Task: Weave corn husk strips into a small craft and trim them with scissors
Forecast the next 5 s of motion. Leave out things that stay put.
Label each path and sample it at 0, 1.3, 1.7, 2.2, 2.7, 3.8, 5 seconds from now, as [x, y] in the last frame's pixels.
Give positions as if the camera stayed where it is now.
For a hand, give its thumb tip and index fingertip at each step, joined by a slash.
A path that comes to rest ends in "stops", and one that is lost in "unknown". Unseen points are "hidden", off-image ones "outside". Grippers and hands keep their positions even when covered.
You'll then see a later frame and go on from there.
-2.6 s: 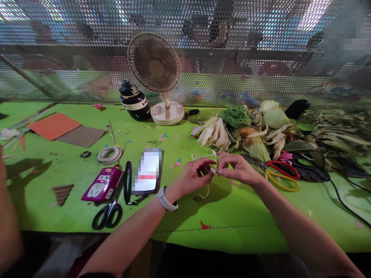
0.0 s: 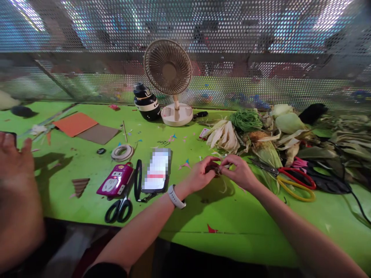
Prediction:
left hand: [218, 171]/[223, 162] [221, 174]/[223, 162] [220, 172]/[223, 162] [220, 171]/[225, 159] [220, 170]/[223, 158] [223, 170]/[221, 160] [220, 169]/[221, 153]
right hand: [220, 166]/[222, 170] [223, 168]/[223, 170] [224, 167]/[223, 167] [222, 166]/[222, 166] [225, 164]/[223, 164] [222, 165]/[220, 166] [225, 161]/[224, 162]

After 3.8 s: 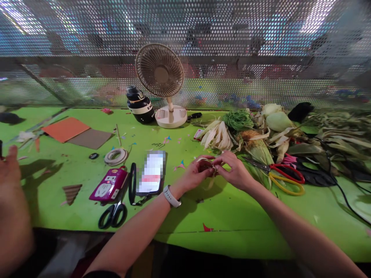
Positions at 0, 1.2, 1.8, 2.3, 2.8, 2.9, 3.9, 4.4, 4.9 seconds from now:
pale woven corn husk strips: [213, 168] [214, 166] [215, 165] [215, 168] [217, 172] [217, 175] [207, 163] [211, 163] [216, 158]
left hand: [216, 170]/[214, 160] [214, 169]/[214, 154] [215, 169]/[215, 155] [212, 169]/[213, 166] [221, 175]/[220, 178] [223, 177]/[218, 184] [208, 162]/[211, 162] [204, 158]/[206, 162] [209, 160]/[207, 167]
right hand: [216, 165]/[214, 166] [218, 161]/[217, 162] [220, 159]/[220, 159] [224, 154]/[220, 155] [217, 163]/[214, 161] [216, 163]/[213, 162] [208, 169]/[210, 175] [212, 165]/[211, 171] [222, 156]/[220, 161]

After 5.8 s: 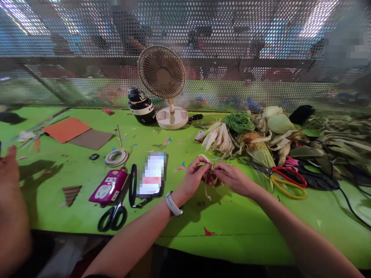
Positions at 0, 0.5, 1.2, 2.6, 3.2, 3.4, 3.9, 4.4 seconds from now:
left hand: [212, 164]/[209, 166] [206, 160]/[204, 167] [202, 157]/[210, 160] [214, 164]/[217, 167] [210, 162]/[213, 161] [208, 160]/[212, 162] [214, 165]/[214, 160] [212, 163]/[211, 166]
right hand: [213, 171]/[214, 178] [212, 170]/[213, 176] [211, 171]/[215, 176] [216, 169]/[215, 172] stops

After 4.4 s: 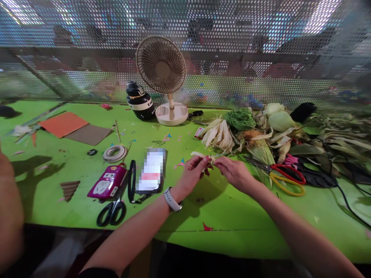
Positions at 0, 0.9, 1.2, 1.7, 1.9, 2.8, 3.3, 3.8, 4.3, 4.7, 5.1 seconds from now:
pale woven corn husk strips: [210, 161] [211, 160] [212, 160] [212, 162] [212, 162] [217, 169] [213, 165] [215, 168] [208, 161] stops
left hand: [212, 160]/[211, 163] [211, 160]/[212, 161] [211, 159]/[213, 161] [213, 163]/[213, 170] [213, 162]/[211, 170] [221, 170]/[221, 175] [215, 164]/[211, 172] [217, 165]/[216, 171] [209, 160]/[208, 162] [209, 159]/[206, 161] [211, 160]/[211, 161]
right hand: [216, 165]/[213, 166] [218, 162]/[216, 163] [217, 162]/[216, 164] [215, 164]/[215, 165] [217, 163]/[216, 166] [218, 159]/[217, 167] [217, 164]/[221, 172] [222, 157]/[223, 159] [204, 174]/[209, 180] [210, 174]/[215, 184] [216, 164]/[213, 162]

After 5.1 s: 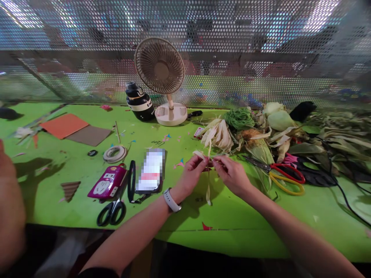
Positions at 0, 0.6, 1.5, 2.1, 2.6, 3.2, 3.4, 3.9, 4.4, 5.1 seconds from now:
pale woven corn husk strips: [209, 161] [210, 162] [218, 168] [210, 163] [209, 161] [213, 164] [213, 164] [217, 166] stops
left hand: [210, 160]/[210, 161] [211, 161]/[207, 155] [218, 171]/[220, 171] [211, 159]/[209, 162] [208, 160]/[209, 162] [211, 172]/[213, 165] [213, 174]/[212, 164] [211, 168]/[213, 169] [214, 166]/[215, 171] [219, 172]/[216, 176]
right hand: [215, 164]/[212, 161] [217, 176]/[212, 165] [217, 157]/[217, 161] [217, 164]/[213, 169] [212, 166]/[212, 165] [212, 165]/[213, 164] [211, 165]/[214, 167] [216, 161]/[218, 165] stops

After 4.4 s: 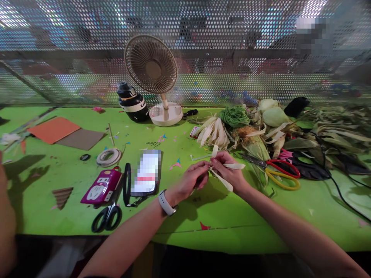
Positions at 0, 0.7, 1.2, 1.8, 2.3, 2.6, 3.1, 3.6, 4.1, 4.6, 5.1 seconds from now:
pale woven corn husk strips: [213, 166] [212, 166] [214, 169] [206, 160] [205, 160] [209, 161] [208, 159] [198, 157] [203, 157] [205, 158] [206, 159]
left hand: [210, 165]/[211, 170] [215, 171]/[213, 175] [219, 179]/[211, 184] [211, 163]/[206, 164] [209, 161]/[207, 165] [215, 169]/[214, 169] [209, 162]/[210, 165] [197, 153]/[201, 154] [208, 160]/[208, 157] [208, 162]/[210, 162] [207, 161]/[208, 160]
right hand: [212, 160]/[214, 164] [213, 158]/[209, 158] [210, 164]/[208, 167] [211, 160]/[209, 158] [210, 160]/[208, 158] [212, 158]/[211, 164] [217, 152]/[215, 161] [212, 163]/[211, 162] [207, 171]/[202, 170] [208, 166]/[205, 167] [211, 162]/[210, 164]

